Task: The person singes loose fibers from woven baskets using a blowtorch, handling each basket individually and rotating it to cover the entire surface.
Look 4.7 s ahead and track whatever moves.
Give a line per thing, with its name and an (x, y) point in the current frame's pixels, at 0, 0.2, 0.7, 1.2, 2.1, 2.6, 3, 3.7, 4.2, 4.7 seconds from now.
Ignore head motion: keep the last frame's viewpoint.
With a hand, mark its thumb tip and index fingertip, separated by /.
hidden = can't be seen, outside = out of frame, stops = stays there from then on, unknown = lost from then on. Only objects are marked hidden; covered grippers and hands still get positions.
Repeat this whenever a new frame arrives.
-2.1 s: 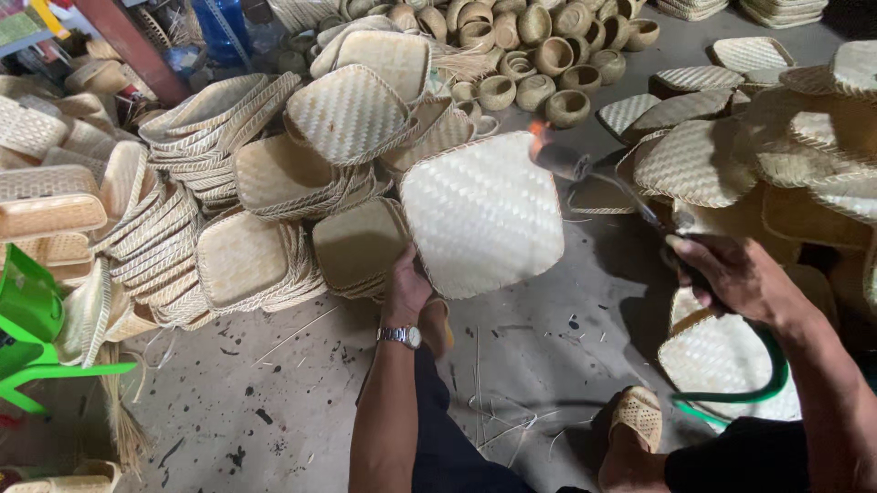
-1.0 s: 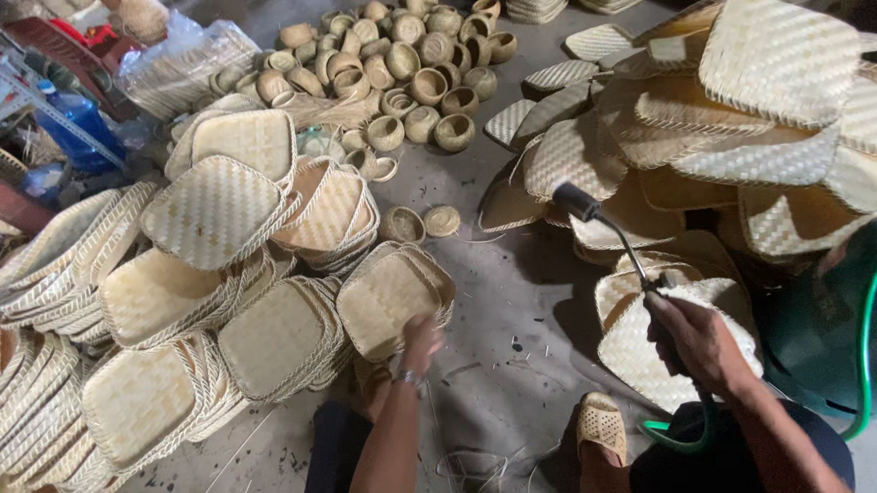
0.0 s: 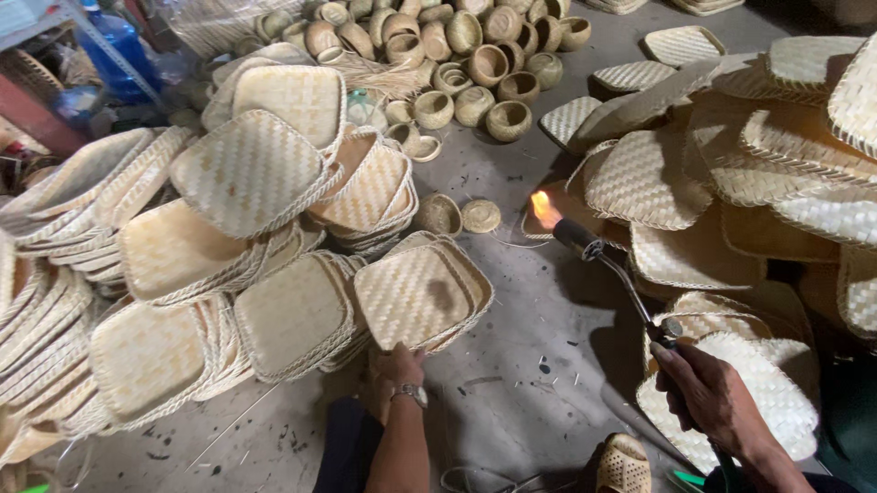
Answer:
gas blowtorch with green hose: (636, 299) (620, 318) (563, 357) (564, 348) (562, 376) (577, 288) (554, 275) (508, 278) (611, 271) (603, 269)
square woven bamboo tray: (411, 296) (415, 286) (397, 234) (393, 249) (393, 262) (403, 273) (421, 279) (440, 293) (454, 281) (497, 335)
left hand: (395, 340)/(385, 349) (397, 335)/(390, 338) (361, 302)/(354, 294) (333, 310)/(334, 303) (332, 317)/(333, 305) (339, 322)/(340, 308) (353, 321)/(354, 310) (369, 327)/(370, 319) (391, 345)/(395, 334) (409, 341)/(375, 307)
right hand: (660, 346)/(664, 382) (645, 363)/(652, 393) (595, 406)/(594, 403) (605, 406)/(594, 388) (608, 415)/(589, 395) (610, 337)/(620, 338) (581, 318)/(589, 316) (553, 332)/(542, 318) (582, 330)/(591, 343) (590, 352)/(601, 347)

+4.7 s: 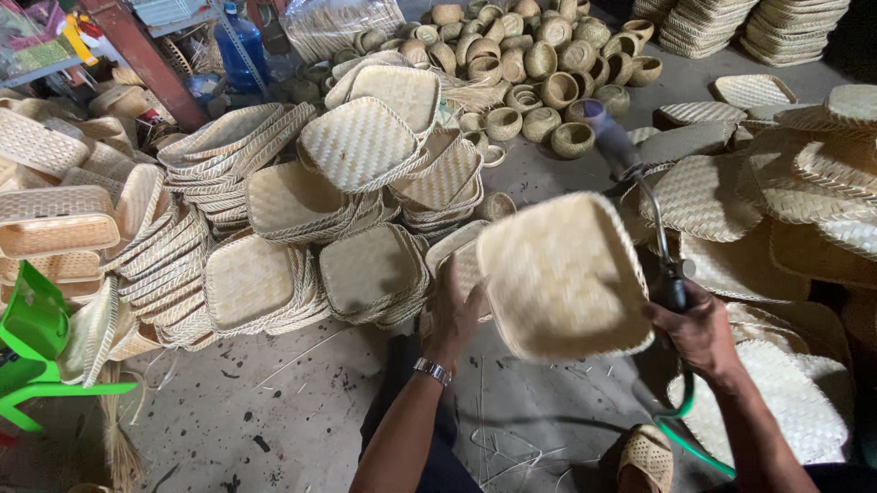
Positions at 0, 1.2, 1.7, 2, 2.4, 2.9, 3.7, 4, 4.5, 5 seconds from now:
gas blowtorch with green hose: (660, 240) (566, 325) (581, 317) (595, 301) (601, 265) (620, 287) (625, 278) (572, 240) (598, 272) (612, 242)
square woven bamboo tray: (565, 278) (483, 232) (452, 219) (454, 219) (462, 228) (461, 228) (461, 229) (480, 237) (472, 240) (521, 301)
left hand: (484, 285)/(456, 258) (427, 261)/(434, 257) (405, 262)/(405, 252) (404, 262)/(407, 250) (407, 261)/(410, 250) (408, 263)/(412, 251) (402, 263)/(407, 251) (417, 264)/(425, 254) (411, 265)/(421, 259) (461, 283)/(467, 281)
right hand: (642, 309)/(651, 308) (604, 369)/(595, 350) (624, 362)/(609, 344) (626, 344)/(625, 336) (634, 310)/(636, 302) (655, 331)/(646, 324) (651, 320)/(648, 337) (595, 285)/(595, 301) (613, 318)/(615, 334) (611, 310)/(624, 295)

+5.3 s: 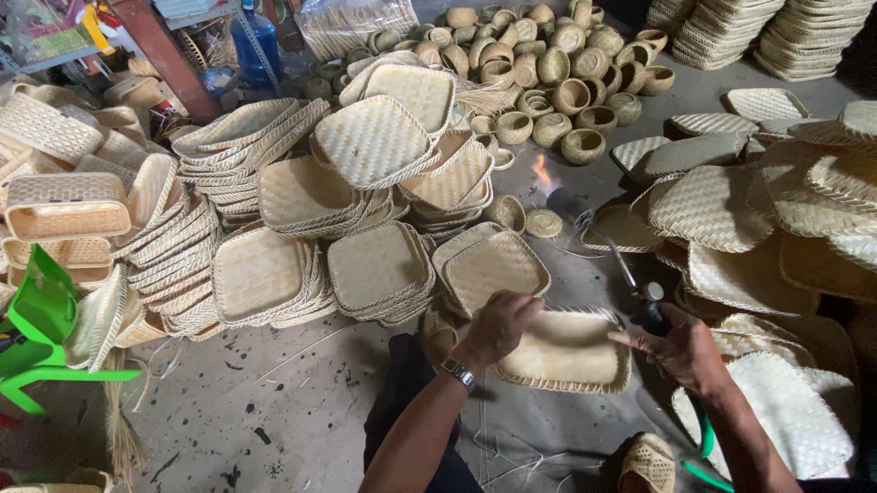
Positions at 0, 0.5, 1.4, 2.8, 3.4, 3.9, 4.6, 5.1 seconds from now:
gas blowtorch with green hose: (625, 270) (619, 287) (586, 309) (630, 288) (597, 294) (636, 291) (624, 265) (563, 279)
square woven bamboo tray: (563, 349) (574, 382) (486, 277) (483, 268) (494, 254) (482, 241) stops
left hand: (528, 310)/(540, 298) (550, 329)/(555, 315) (476, 273)/(482, 278) (434, 267)/(442, 267) (435, 259)/(445, 259) (411, 256)/(415, 247) (411, 257)/(420, 245) (430, 262)/(429, 249)
right hand: (627, 336)/(630, 312) (619, 345)/(631, 339) (615, 350)/(611, 368) (656, 324)/(649, 337) (635, 328)/(629, 339) (665, 329)/(675, 364) (647, 306)/(652, 334) (593, 315)/(593, 329)

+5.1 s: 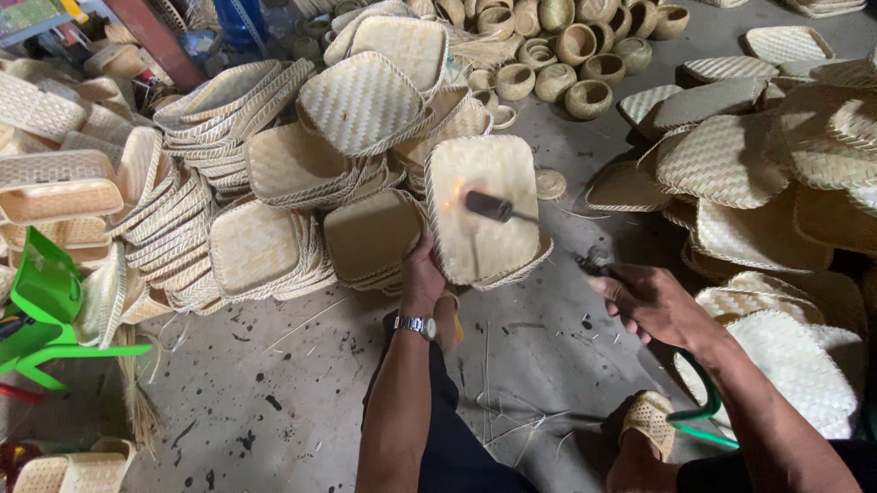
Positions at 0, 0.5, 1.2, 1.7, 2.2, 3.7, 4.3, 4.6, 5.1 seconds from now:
gas blowtorch with green hose: (566, 246) (562, 284) (568, 282) (748, 285) (805, 263) (711, 238) (619, 270) (613, 258) (634, 246)
square woven bamboo tray: (484, 210) (446, 190) (435, 186) (522, 96) (667, 99) stops
square woven bamboo tray: (523, 243) (523, 243) (523, 243) (523, 243) (523, 243) (541, 211) (484, 145) (469, 150) (476, 161)
left hand: (429, 231)/(428, 218) (400, 225)/(407, 213) (405, 231)/(407, 221) (482, 152)/(495, 153) (602, 234)/(599, 221) (506, 262)/(504, 269) (441, 211)/(437, 211) (429, 216)/(429, 216) (424, 221)/(421, 214)
right hand: (595, 284)/(596, 298) (607, 313)/(602, 312) (610, 322)/(615, 331) (758, 333)/(747, 372) (815, 313)/(797, 342) (719, 289)/(726, 316) (638, 321)/(635, 306) (643, 312)/(631, 307) (679, 293)/(662, 276)

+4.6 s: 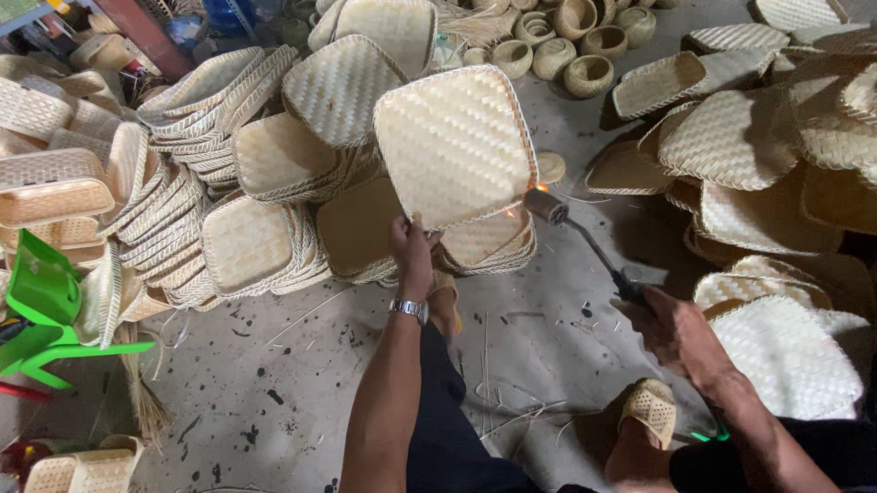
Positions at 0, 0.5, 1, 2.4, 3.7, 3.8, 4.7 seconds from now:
gas blowtorch with green hose: (603, 256) (624, 243) (631, 212) (621, 156) (567, 235) (575, 235) (620, 207)
square woven bamboo tray: (455, 147) (463, 158) (474, 164) (491, 178) (513, 241) (509, 243) (576, 299)
left hand: (416, 216)/(417, 215) (411, 220)/(409, 212) (416, 216)/(419, 211) (426, 219)/(433, 215) (438, 228)/(440, 221) (441, 227)/(444, 221) (511, 254)/(486, 218)
right hand: (633, 311)/(622, 306) (669, 292)/(652, 274) (666, 264)/(656, 243) (644, 198)/(658, 226) (612, 280)/(599, 284) (615, 292)/(605, 278) (632, 260)/(642, 246)

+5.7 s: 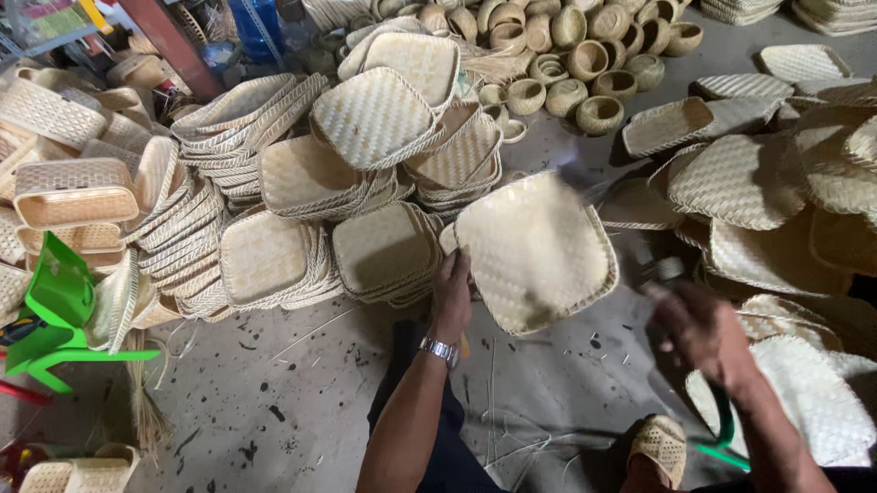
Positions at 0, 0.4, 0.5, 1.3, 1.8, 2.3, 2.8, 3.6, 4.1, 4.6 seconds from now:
gas blowtorch with green hose: (637, 246) (567, 287) (562, 292) (554, 259) (595, 243) (626, 260) (630, 328) (548, 289) (628, 272) (629, 273)
square woven bamboo tray: (536, 252) (527, 260) (519, 254) (505, 248) (502, 247) (492, 243) (482, 233) (499, 241) (507, 271) (575, 342)
left hand: (466, 254)/(477, 258) (458, 256)/(473, 255) (449, 255)/(461, 248) (443, 252)/(450, 243) (442, 251)/(449, 243) (429, 251)/(436, 242) (416, 251)/(419, 238) (429, 252)/(441, 248) (444, 255)/(450, 252) (525, 294)/(535, 283)
right hand: (654, 299)/(652, 303) (591, 330)/(592, 333) (592, 337)/(593, 336) (597, 314)/(586, 293) (627, 294)/(622, 287) (648, 302)/(664, 319) (659, 370)/(661, 380) (587, 342)/(583, 325) (660, 327)/(661, 346) (646, 343)/(652, 317)

